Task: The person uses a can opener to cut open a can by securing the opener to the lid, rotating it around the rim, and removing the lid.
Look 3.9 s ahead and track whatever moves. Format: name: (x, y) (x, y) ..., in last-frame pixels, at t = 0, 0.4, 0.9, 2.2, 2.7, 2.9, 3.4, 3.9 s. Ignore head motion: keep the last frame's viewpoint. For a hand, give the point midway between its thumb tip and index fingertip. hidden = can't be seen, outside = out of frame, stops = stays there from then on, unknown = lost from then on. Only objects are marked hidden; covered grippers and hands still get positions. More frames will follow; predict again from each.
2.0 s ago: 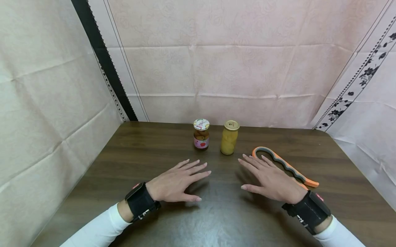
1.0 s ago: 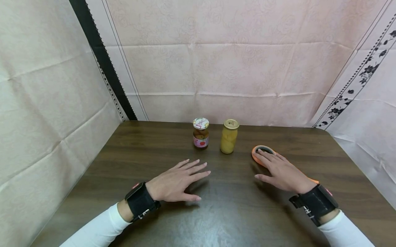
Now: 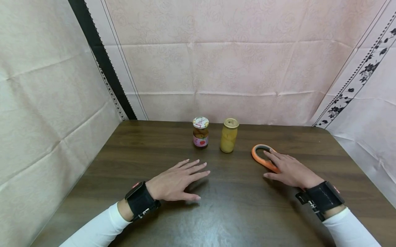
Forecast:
orange and gray jar opener: (278, 163) (278, 163) (278, 163) (280, 164) (279, 162) (278, 161) (276, 158) (270, 158)
right hand: (262, 163) (267, 162) (278, 166) (288, 174) (289, 170) (289, 168) (285, 163) (279, 162)

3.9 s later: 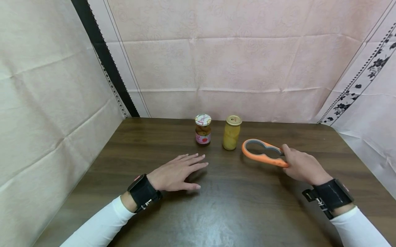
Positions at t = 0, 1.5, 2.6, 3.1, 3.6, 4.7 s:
orange and gray jar opener: (273, 156) (258, 162) (255, 163) (255, 163) stops
right hand: (282, 160) (269, 166) (266, 166) (265, 166) (264, 167) (263, 169)

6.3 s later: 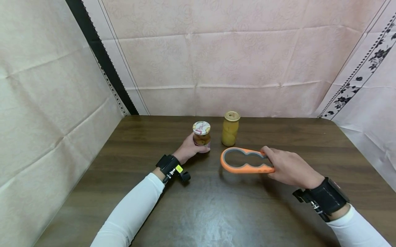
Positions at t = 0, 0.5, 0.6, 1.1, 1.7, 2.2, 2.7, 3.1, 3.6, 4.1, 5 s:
orange and gray jar opener: (254, 161) (255, 161) (255, 161) (255, 161) (256, 160) (256, 159) (257, 157) (257, 154) (257, 153) (257, 153) (247, 155)
small jar with patterned white lid and pink label: (202, 137) (202, 139) (202, 141) (203, 145) (204, 149) (205, 151) (206, 151) (209, 155) (212, 159) (216, 163) (224, 173)
left hand: (206, 141) (206, 143) (206, 144) (207, 149) (208, 153) (210, 154) (211, 154) (214, 158) (218, 162) (222, 167) (231, 179)
right hand: (263, 164) (265, 163) (265, 163) (264, 163) (265, 162) (265, 161) (266, 160) (264, 158) (264, 157) (263, 157) (254, 158)

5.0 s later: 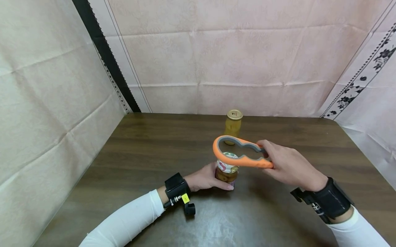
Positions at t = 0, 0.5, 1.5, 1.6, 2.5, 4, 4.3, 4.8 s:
orange and gray jar opener: (249, 154) (243, 158) (237, 165) (237, 165) (235, 163) stops
left hand: (233, 177) (240, 178) (243, 174) (242, 174) (241, 177) stops
right hand: (257, 157) (252, 160) (248, 165) (247, 165) (245, 158) stops

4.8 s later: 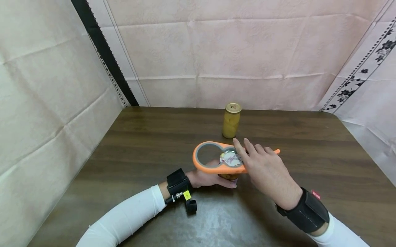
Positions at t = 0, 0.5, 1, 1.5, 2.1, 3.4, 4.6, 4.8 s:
right hand: (241, 152) (243, 151) (245, 153) (252, 159) (252, 157) (246, 155) (251, 165) (249, 161)

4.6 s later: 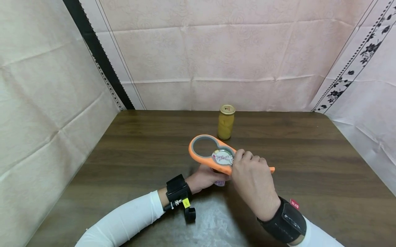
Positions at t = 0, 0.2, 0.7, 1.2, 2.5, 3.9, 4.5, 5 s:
right hand: (244, 163) (242, 160) (242, 157) (241, 159) (241, 155) (238, 151) stops

